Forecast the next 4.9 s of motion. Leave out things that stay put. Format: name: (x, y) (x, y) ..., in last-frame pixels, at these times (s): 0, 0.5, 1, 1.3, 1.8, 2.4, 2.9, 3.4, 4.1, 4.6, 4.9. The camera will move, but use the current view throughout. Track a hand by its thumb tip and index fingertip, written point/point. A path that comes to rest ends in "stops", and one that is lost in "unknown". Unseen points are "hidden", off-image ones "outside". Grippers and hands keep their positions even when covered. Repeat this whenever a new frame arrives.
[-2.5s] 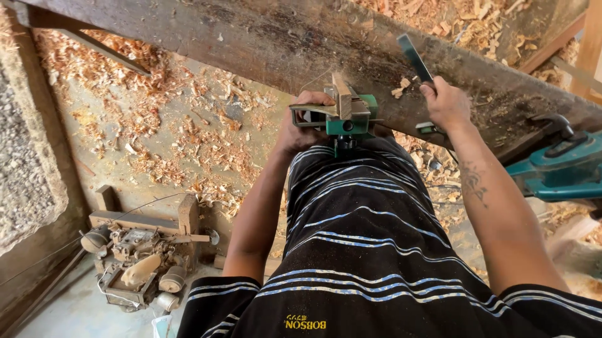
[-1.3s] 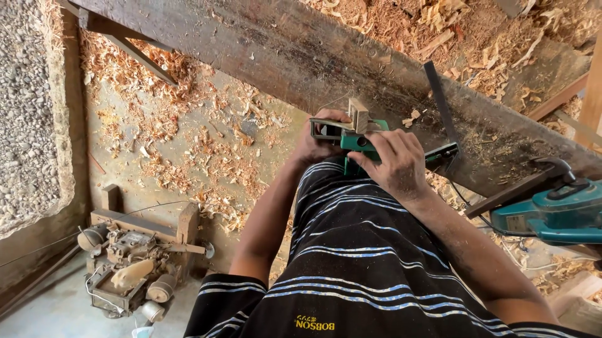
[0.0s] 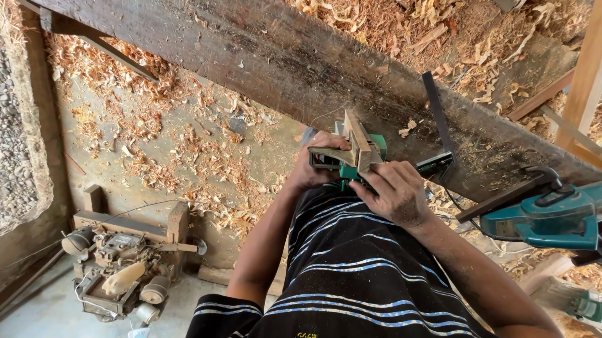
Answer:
green electric planer with wooden fence: (356, 153) (353, 157) (352, 161) (352, 163) (351, 162) (351, 160) (353, 161) (355, 160) (350, 159) (346, 162) (354, 165)
left hand: (345, 172)/(345, 148) (344, 172)/(344, 149) (346, 172)/(344, 151) (346, 173)/(344, 151) (345, 174)/(343, 151) (343, 172)/(343, 150) (343, 176)/(344, 154) (346, 181)/(345, 159) (343, 178)/(347, 159) (342, 179)/(356, 123) (349, 173)/(367, 131)
right hand: (350, 183)/(368, 173) (347, 186)/(370, 174) (350, 190)/(363, 178) (351, 188)/(366, 177) (351, 189)/(361, 178) (349, 185)/(363, 176) (350, 189)/(364, 177) (351, 196)/(365, 182) (352, 112)/(346, 110) (351, 119)/(349, 114) (352, 122)/(350, 116)

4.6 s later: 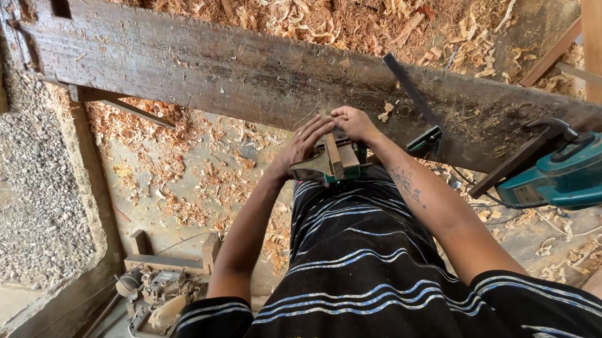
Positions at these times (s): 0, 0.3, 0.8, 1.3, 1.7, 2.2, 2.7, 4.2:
black combination square: (419, 101) (419, 101) (419, 101) (419, 101) (418, 91) (415, 92) (397, 111) (384, 102)
left hand: (330, 173)/(327, 118) (335, 166)/(340, 123) (330, 158)/(340, 126) (336, 193)/(319, 136) (346, 188)/(318, 137) (348, 180)/(318, 133) (346, 180)/(317, 133) (334, 183)/(307, 153)
right hand: (334, 118)/(333, 114) (335, 121)/(333, 116) (337, 120)/(334, 116) (334, 119)/(332, 116) (405, 111)/(419, 96) (420, 112)/(430, 102) (410, 111)/(419, 107) (356, 178)/(341, 138)

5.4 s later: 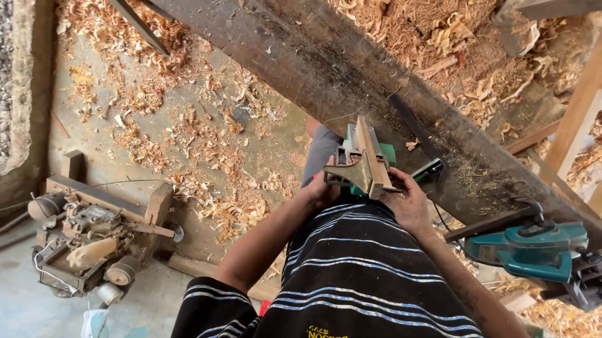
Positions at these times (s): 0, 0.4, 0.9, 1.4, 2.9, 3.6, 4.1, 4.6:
green electric planer with wooden fence: (365, 163) (366, 164) (354, 166) (367, 154) (375, 154) (380, 153) (379, 159) (384, 161)
left hand: (335, 157)/(362, 165) (346, 167)/(354, 161) (339, 170)/(346, 167) (348, 181)/(338, 156) (389, 179)/(360, 142) (393, 180)/(371, 142) (388, 190)/(372, 144) (399, 194)/(384, 152)
right hand: (379, 195)/(390, 171) (377, 196)/(388, 172) (399, 188)/(398, 168) (395, 169)/(393, 154) (387, 171)/(374, 139) (386, 169)/(379, 137) (408, 157)/(418, 130) (397, 183)/(402, 169)

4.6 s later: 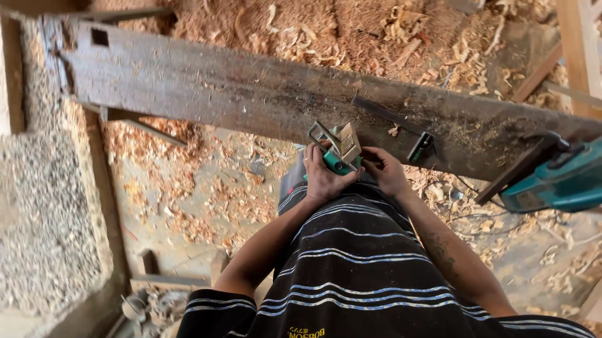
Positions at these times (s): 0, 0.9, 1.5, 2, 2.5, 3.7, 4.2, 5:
green electric planer with wooden fence: (340, 150) (350, 154) (354, 156) (350, 161) (348, 160) (346, 158) stops
black combination square: (399, 121) (404, 119) (403, 133) (428, 173) (425, 181) (427, 177) (428, 173) (430, 172)
left hand: (360, 171)/(329, 144) (363, 179)/(326, 148) (364, 185)/(343, 148) (366, 182)/(339, 145) (363, 183)/(335, 148) (364, 181)/(335, 145) (364, 178)/(333, 143) (364, 175)/(332, 141)
right hand: (365, 162)/(365, 148) (421, 138)/(446, 130) (419, 152)/(446, 148) (449, 197)/(452, 189) (459, 198)/(458, 189) (460, 197)/(464, 182) (463, 192)/(462, 178) (463, 190)/(463, 177)

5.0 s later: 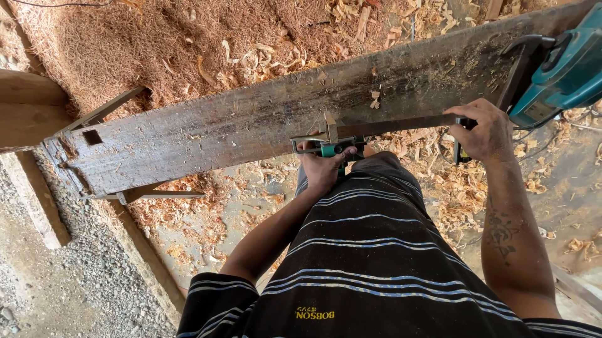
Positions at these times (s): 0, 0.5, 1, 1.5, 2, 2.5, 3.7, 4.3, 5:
black combination square: (414, 123) (414, 123) (413, 125) (417, 113) (399, 90) (386, 81) (382, 87) stops
left hand: (354, 152)/(316, 134) (353, 151)/(313, 138) (353, 151)/(314, 133) (354, 151)/(314, 133) (344, 140)/(289, 124) (345, 141)/(323, 134) (341, 147)/(327, 143) (343, 146)/(326, 141) (340, 151)/(336, 139)
right hand: (455, 126)/(449, 114) (456, 126)/(450, 114) (456, 128)/(451, 117) (455, 125)/(452, 113) (420, 108)/(426, 101) (397, 104)/(410, 89) (351, 138)/(346, 138) (352, 136)/(348, 141) (364, 130)/(362, 127)

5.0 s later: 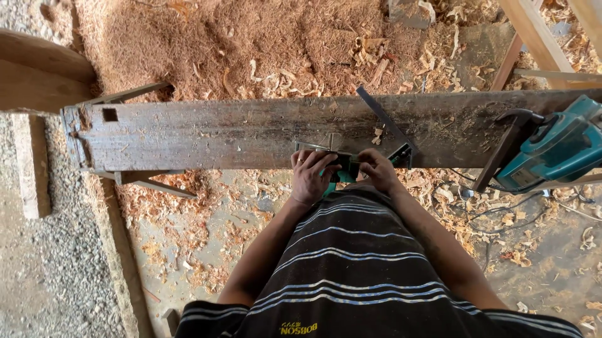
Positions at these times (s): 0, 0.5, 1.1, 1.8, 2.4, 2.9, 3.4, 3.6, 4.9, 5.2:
green electric planer with wooden fence: (339, 165) (345, 163) (341, 160) (339, 160) (337, 160) (337, 160) (337, 160) (337, 160) (342, 149) (343, 149)
black combination square: (388, 122) (392, 122) (408, 157) (408, 156) (408, 156) (408, 155) (407, 156) (407, 157) (407, 144) (405, 148)
left hand: (337, 168)/(335, 156) (346, 169)/(330, 153) (345, 166)/(332, 136) (344, 168)/(332, 136) (344, 170)/(332, 137) (343, 169)/(332, 137) (342, 170)/(331, 139) (343, 171)/(331, 140) (346, 156)/(332, 134) (345, 162)/(330, 140)
right hand: (362, 158)/(361, 156) (404, 144)/(413, 136) (428, 163)/(424, 157) (427, 161)/(426, 155) (428, 160)/(426, 154) (428, 160)/(426, 154) (429, 161)/(427, 156) (429, 163)/(427, 157) (428, 149)/(433, 148) (428, 153)/(433, 154)

